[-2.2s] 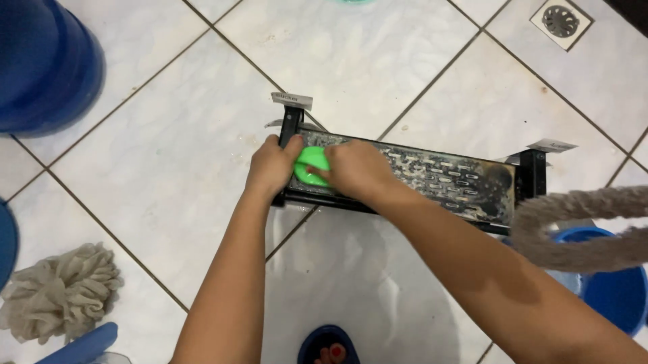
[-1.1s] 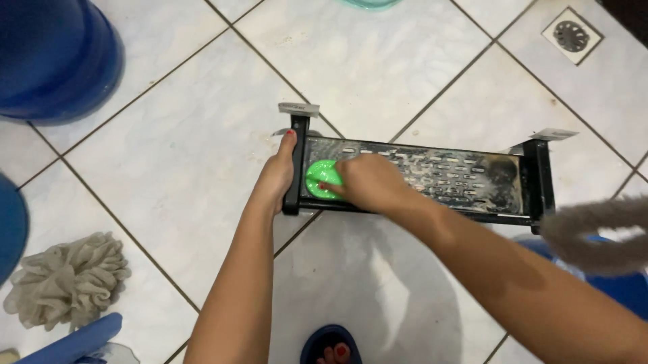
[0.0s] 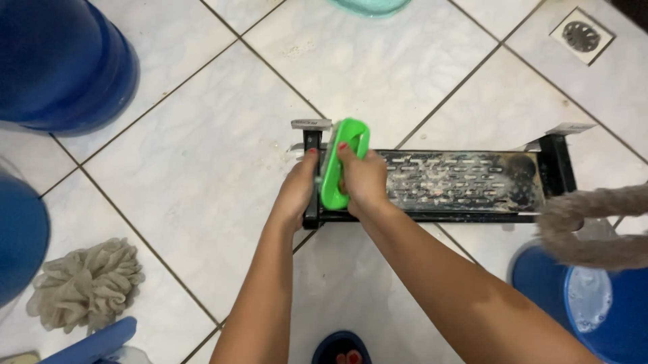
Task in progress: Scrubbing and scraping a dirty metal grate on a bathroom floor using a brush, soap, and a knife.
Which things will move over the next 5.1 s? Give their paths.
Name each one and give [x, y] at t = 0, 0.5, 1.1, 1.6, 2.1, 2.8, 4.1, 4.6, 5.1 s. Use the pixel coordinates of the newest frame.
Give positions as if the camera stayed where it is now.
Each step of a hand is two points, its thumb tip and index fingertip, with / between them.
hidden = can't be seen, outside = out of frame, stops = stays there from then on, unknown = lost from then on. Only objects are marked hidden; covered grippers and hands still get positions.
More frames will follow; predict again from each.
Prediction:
black slotted metal rack: [435, 183] [442, 187] [442, 191] [421, 183] [420, 191] [413, 180] [414, 196] stops
green scrub brush: [343, 164] [356, 136] [426, 146] [411, 159] [414, 161] [529, 150] [428, 156] [423, 161] [456, 158]
left hand: [312, 149]/[329, 163] [315, 154]/[333, 165] [336, 174]/[314, 171] [309, 155]/[299, 151] [317, 177]/[294, 171] [317, 188]/[301, 190] [320, 197]/[306, 195] [318, 199]/[304, 199] [319, 200]/[304, 200]
right hand: [343, 143]/[340, 154] [360, 122]/[358, 136] [420, 130]/[427, 135] [414, 175]/[427, 163] [410, 188]/[425, 147] [510, 178]/[548, 122] [442, 161]/[428, 155] [434, 168]/[423, 161] [471, 165]/[456, 155]

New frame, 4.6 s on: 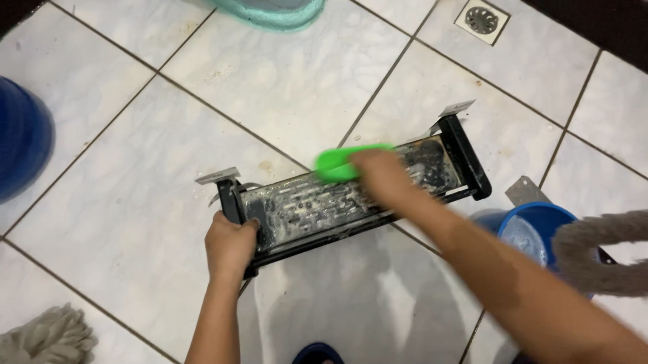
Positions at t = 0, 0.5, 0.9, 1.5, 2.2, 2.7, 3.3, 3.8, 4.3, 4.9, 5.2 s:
black slotted metal rack: [346, 200] [345, 199] [347, 191] [349, 191] [346, 195] [336, 194] [338, 203] [335, 200] [330, 196] [336, 194] [336, 192]
green scrub brush: [350, 163] [379, 155] [276, 199] [320, 198] [387, 162] [402, 146] [387, 150] [361, 158] [333, 170] [333, 187] [374, 166]
left hand: [253, 221]/[238, 223] [254, 221]/[239, 225] [252, 223]/[238, 228] [253, 226]/[240, 229] [254, 229]/[241, 226] [250, 233]/[238, 230] [248, 239]/[238, 232] [247, 238]/[236, 232] [244, 237]/[228, 241] [351, 182]/[313, 180] [356, 176]/[352, 154]
right hand: [361, 169]/[350, 163] [394, 159]/[380, 152] [280, 216]/[289, 204] [329, 211]/[337, 201] [374, 177]/[394, 170] [390, 159]/[407, 154] [397, 156]/[398, 152] [365, 172]/[358, 171] [333, 190]/[329, 176] [443, 140]/[449, 130] [447, 135]/[438, 139]

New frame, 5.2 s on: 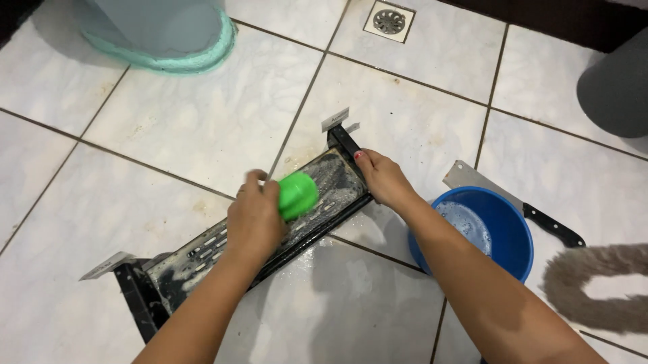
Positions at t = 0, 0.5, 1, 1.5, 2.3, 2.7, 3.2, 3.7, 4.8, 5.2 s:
black slotted metal rack: [263, 231] [256, 239] [254, 251] [254, 244] [247, 246] [246, 255] [242, 244] [242, 257] [235, 253] [231, 245]
green scrub brush: [293, 197] [299, 217] [335, 200] [310, 171] [330, 201] [319, 198] [321, 179] [320, 188] [286, 197] [286, 186]
left hand: [276, 211]/[269, 189] [291, 238]/[290, 214] [328, 223]/[349, 198] [323, 205]/[330, 186] [331, 203]/[341, 176] [326, 209]/[330, 193] [319, 192]/[310, 160] [327, 214]/[333, 180] [300, 182]/[293, 169] [308, 178]/[299, 164]
right hand: [357, 151]/[356, 155] [352, 159]/[349, 160] [344, 162]/[339, 164] [343, 165]/[338, 167] [342, 162]/[338, 168] [340, 167]/[339, 169] [340, 167]/[339, 170] [338, 168]/[336, 175] [330, 177]/[345, 199] [330, 177]/[343, 197]

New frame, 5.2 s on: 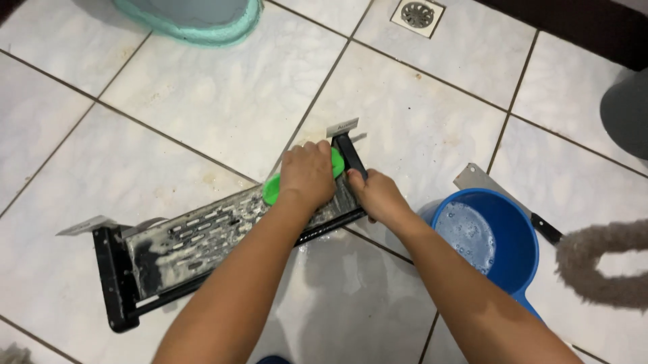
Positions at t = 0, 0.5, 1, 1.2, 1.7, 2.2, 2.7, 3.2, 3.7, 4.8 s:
black slotted metal rack: [243, 227] [237, 230] [229, 237] [231, 236] [228, 243] [227, 243] [231, 252] [232, 253] [232, 249] [230, 259]
green scrub brush: [303, 176] [296, 176] [285, 188] [297, 186] [299, 196] [301, 213] [281, 187] [293, 186] [246, 214] [253, 232]
left hand: [325, 170]/[318, 155] [323, 176]/[314, 158] [314, 184]/[295, 166] [325, 188]/[312, 167] [324, 197]/[316, 189] [328, 216]/[323, 206] [309, 188]/[301, 166] [279, 203]/[271, 182] [247, 233]/[234, 207] [259, 249]/[235, 229]
right hand: [348, 172]/[358, 193] [345, 176]/[357, 194] [340, 177]/[354, 195] [343, 173]/[353, 197] [342, 172]/[350, 196] [343, 174]/[351, 196] [345, 176]/[352, 197] [344, 174]/[350, 198] [346, 174]/[353, 198] [340, 183]/[355, 203]

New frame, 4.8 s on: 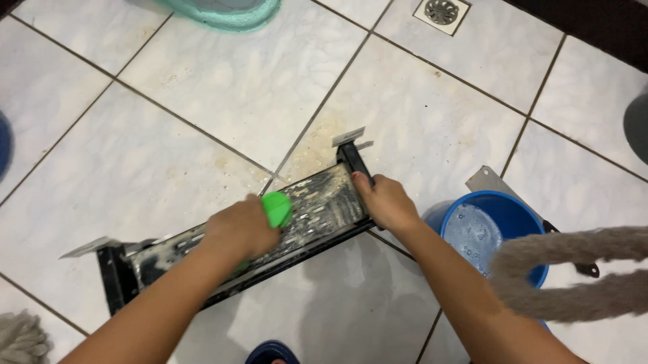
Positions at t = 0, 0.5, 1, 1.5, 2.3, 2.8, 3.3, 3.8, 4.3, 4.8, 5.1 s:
black slotted metal rack: [248, 238] [247, 242] [251, 231] [249, 236] [289, 205] [289, 205] [292, 200] [300, 203] [280, 208] [277, 209] [269, 211]
green scrub brush: [269, 214] [291, 223] [354, 204] [329, 216] [311, 178] [497, 210] [496, 238] [389, 162] [381, 174] [404, 149] [408, 167]
left hand: [274, 231]/[252, 211] [292, 240]/[277, 227] [347, 214]/[336, 202] [317, 227]/[313, 208] [326, 186]/[296, 172] [395, 195]/[378, 169] [369, 192]/[366, 194] [364, 189]/[369, 185] [342, 198]/[342, 195] [349, 198]/[342, 202] [343, 202]/[329, 206]
right hand: [357, 173]/[370, 194] [355, 174]/[368, 197] [362, 166]/[373, 189] [355, 166]/[373, 188] [375, 200]/[397, 164] [486, 200]/[491, 204] [475, 222]/[476, 228] [381, 173]/[404, 165] [375, 178]/[383, 176] [393, 130]/[410, 140] [400, 152]/[415, 154]

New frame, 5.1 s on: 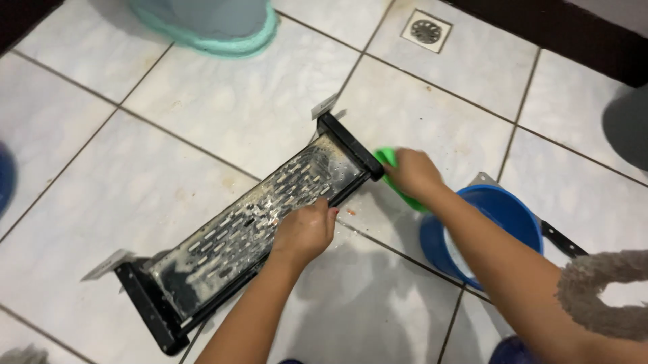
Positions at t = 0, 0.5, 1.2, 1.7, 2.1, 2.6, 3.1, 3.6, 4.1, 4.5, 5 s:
black slotted metal rack: [263, 224] [212, 237] [261, 214] [269, 210] [263, 199] [258, 203] [250, 212] [247, 224] [254, 223] stops
green scrub brush: [396, 176] [383, 179] [289, 241] [355, 235] [311, 262] [348, 235] [313, 236] [325, 232] [344, 215] [348, 212] [334, 218]
left hand: [334, 212]/[322, 217] [226, 279]/[216, 280] [270, 260]/[256, 266] [268, 258]/[260, 253] [268, 252]/[266, 248] [274, 248]/[259, 245] [262, 274]/[251, 274] [249, 282]/[242, 284] [251, 286]/[243, 287] [258, 292]/[243, 294] [260, 287]/[246, 286]
right hand: [387, 162]/[401, 163] [378, 176]/[377, 137] [294, 268]/[276, 206] [370, 234]/[347, 228] [325, 255]/[305, 245] [361, 230]/[336, 231] [321, 218]/[298, 226] [335, 213]/[312, 219] [348, 190]/[326, 186] [346, 192]/[320, 188] [344, 195]/[319, 191]

